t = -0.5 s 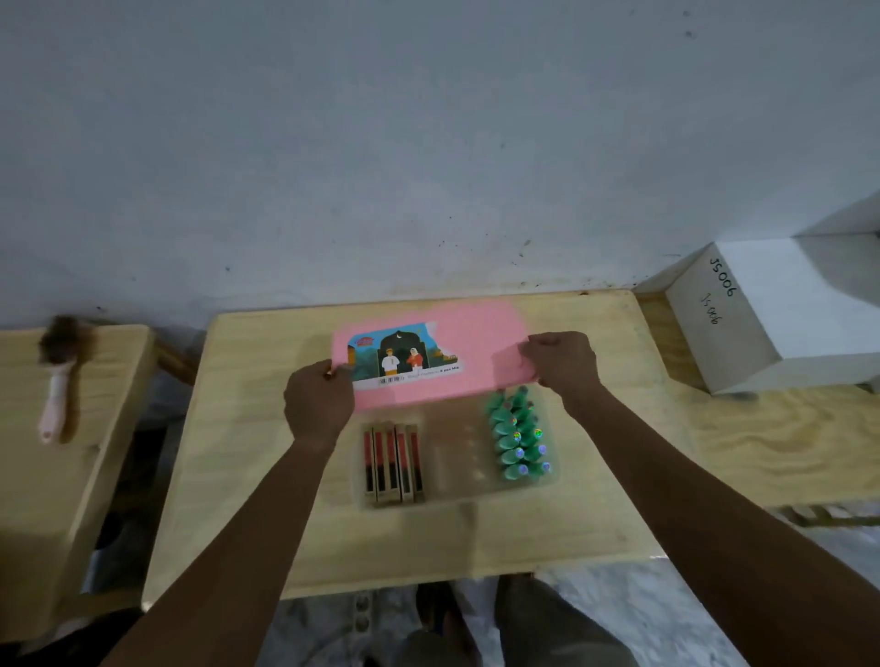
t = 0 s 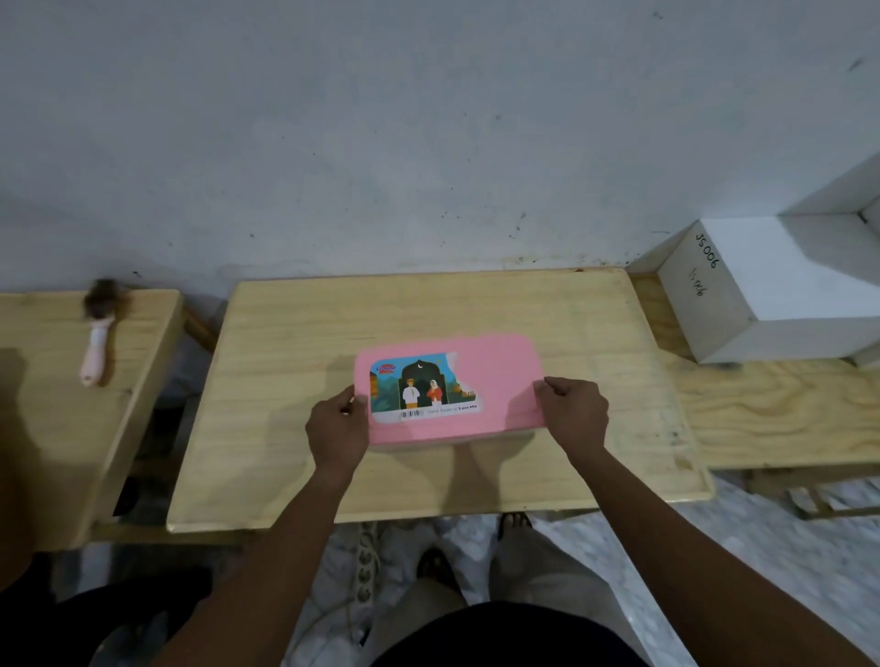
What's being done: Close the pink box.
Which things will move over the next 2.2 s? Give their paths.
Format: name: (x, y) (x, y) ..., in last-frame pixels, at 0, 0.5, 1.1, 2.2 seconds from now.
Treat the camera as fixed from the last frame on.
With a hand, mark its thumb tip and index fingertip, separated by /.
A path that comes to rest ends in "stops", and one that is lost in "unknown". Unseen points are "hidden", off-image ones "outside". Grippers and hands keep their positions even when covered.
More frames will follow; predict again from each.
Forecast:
pink lid with picture sticker: (450, 388) (449, 392) (468, 337) (476, 280)
clear plastic box with small items inside: (452, 439) (450, 445) (464, 393) (476, 320)
left hand: (358, 397)/(355, 387) (362, 407)/(359, 402) (383, 343)/(380, 345) (413, 323)/(394, 311)
right hand: (541, 380)/(542, 378) (537, 387)/(537, 388) (552, 338)/(548, 341) (575, 219)/(569, 227)

